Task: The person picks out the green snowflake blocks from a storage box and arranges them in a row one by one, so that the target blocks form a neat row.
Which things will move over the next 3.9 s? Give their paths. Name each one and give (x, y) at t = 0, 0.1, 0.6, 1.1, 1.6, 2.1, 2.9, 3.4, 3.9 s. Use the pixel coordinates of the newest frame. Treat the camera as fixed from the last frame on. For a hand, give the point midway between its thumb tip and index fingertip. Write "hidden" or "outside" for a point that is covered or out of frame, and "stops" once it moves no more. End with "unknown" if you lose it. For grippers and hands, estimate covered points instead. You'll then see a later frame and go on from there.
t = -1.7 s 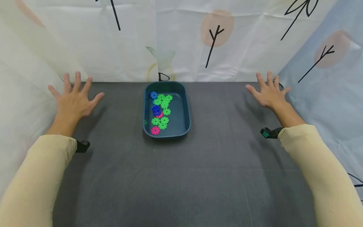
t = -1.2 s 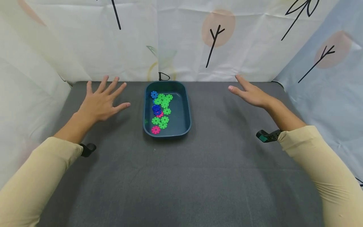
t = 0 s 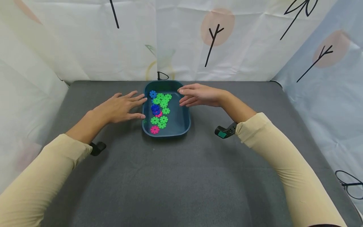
green snowflake block: (155, 120) (155, 120) (155, 120) (155, 120) (152, 124) (149, 126) (151, 131) (156, 131) (176, 121)
right hand: (179, 92) (175, 94) (161, 108) (156, 111) (152, 114) (149, 118) (148, 127) (154, 123) (176, 114)

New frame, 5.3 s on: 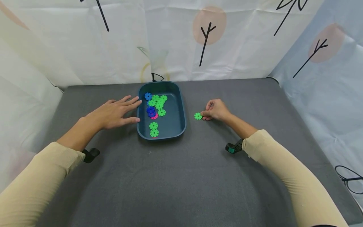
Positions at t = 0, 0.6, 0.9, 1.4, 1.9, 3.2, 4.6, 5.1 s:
green snowflake block: (154, 133) (154, 133) (154, 133) (154, 133) (154, 133) (146, 134) (190, 120) (206, 109)
right hand: (203, 113) (196, 102) (179, 98) (161, 115) (153, 120) (142, 128) (187, 114) (208, 104)

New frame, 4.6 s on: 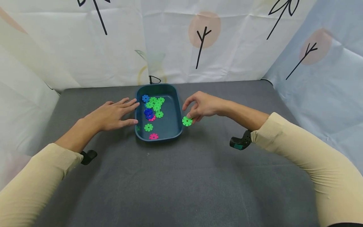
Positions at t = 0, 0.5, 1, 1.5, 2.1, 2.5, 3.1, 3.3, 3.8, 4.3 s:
green snowflake block: (187, 121) (203, 110) (205, 116) stops
right hand: (185, 114) (205, 105) (207, 113) (207, 114) (207, 112) (203, 103) (174, 92) (164, 99) (154, 113) (148, 120)

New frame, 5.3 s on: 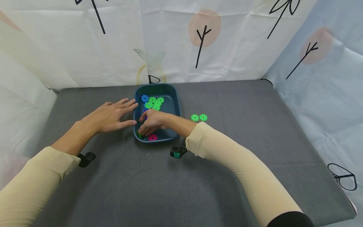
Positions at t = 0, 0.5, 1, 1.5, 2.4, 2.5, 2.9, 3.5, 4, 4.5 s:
green snowflake block: (140, 134) (140, 134) (142, 134) (149, 131) (204, 114) (207, 115) (213, 116) (212, 118) stops
right hand: (137, 128) (138, 127) (140, 128) (149, 126) (207, 111) (210, 112) (216, 113) (216, 114) (213, 108) (192, 91)

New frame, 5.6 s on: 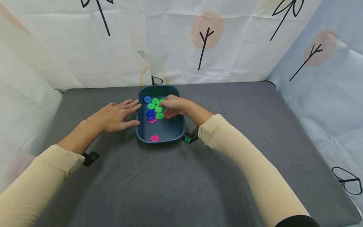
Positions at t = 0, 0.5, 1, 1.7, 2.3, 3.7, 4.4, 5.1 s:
green snowflake block: (159, 116) (153, 117) (149, 120) (143, 124) (148, 134) hidden (156, 137) (201, 117)
pink snowflake block: (153, 120) (148, 123) (149, 132) stops
dark blue snowflake block: (150, 116) (147, 118) (147, 118) (147, 123) (147, 127) hidden (156, 131) (156, 131)
right hand: (158, 105) (152, 107) (148, 110) (142, 116) (143, 119) (143, 138) (154, 133) (202, 112)

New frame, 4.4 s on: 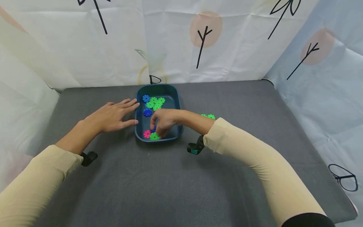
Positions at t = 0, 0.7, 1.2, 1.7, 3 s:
green snowflake block: (154, 136) (199, 116) (220, 115) stops
right hand: (153, 133) (200, 111) (223, 112) (223, 113) (201, 87)

